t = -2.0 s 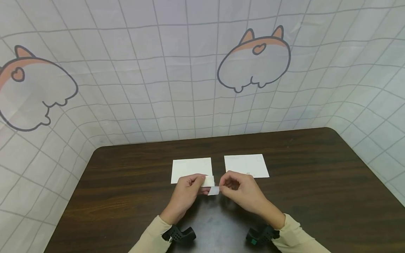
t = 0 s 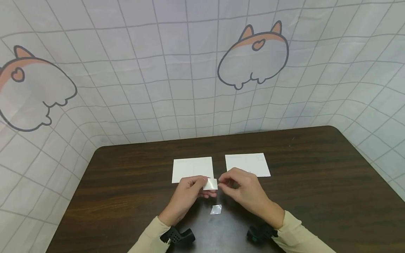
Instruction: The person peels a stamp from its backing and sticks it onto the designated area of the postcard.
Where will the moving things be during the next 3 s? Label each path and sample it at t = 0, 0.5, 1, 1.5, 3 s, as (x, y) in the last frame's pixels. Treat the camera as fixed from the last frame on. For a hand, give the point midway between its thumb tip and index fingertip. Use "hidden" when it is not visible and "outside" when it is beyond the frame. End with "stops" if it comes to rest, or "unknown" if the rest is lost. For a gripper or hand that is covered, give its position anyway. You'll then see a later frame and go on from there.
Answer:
yellow-orange stamp: (211, 184) (211, 182) (212, 174) (208, 171) (203, 155)
left hand: (210, 178) (211, 177) (206, 175) (203, 172) (198, 154)
right hand: (219, 182) (217, 181) (218, 173) (212, 169) (206, 153)

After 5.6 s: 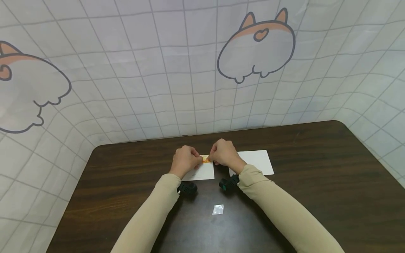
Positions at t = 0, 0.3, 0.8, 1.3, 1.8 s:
left hand: (200, 158) (199, 155) (204, 157) (191, 157) (180, 165)
right hand: (209, 157) (209, 156) (207, 156) (204, 160) (201, 164)

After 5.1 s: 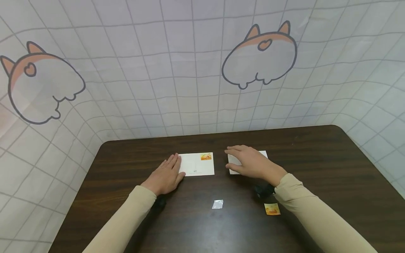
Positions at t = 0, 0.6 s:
right hand: (225, 158) (247, 168)

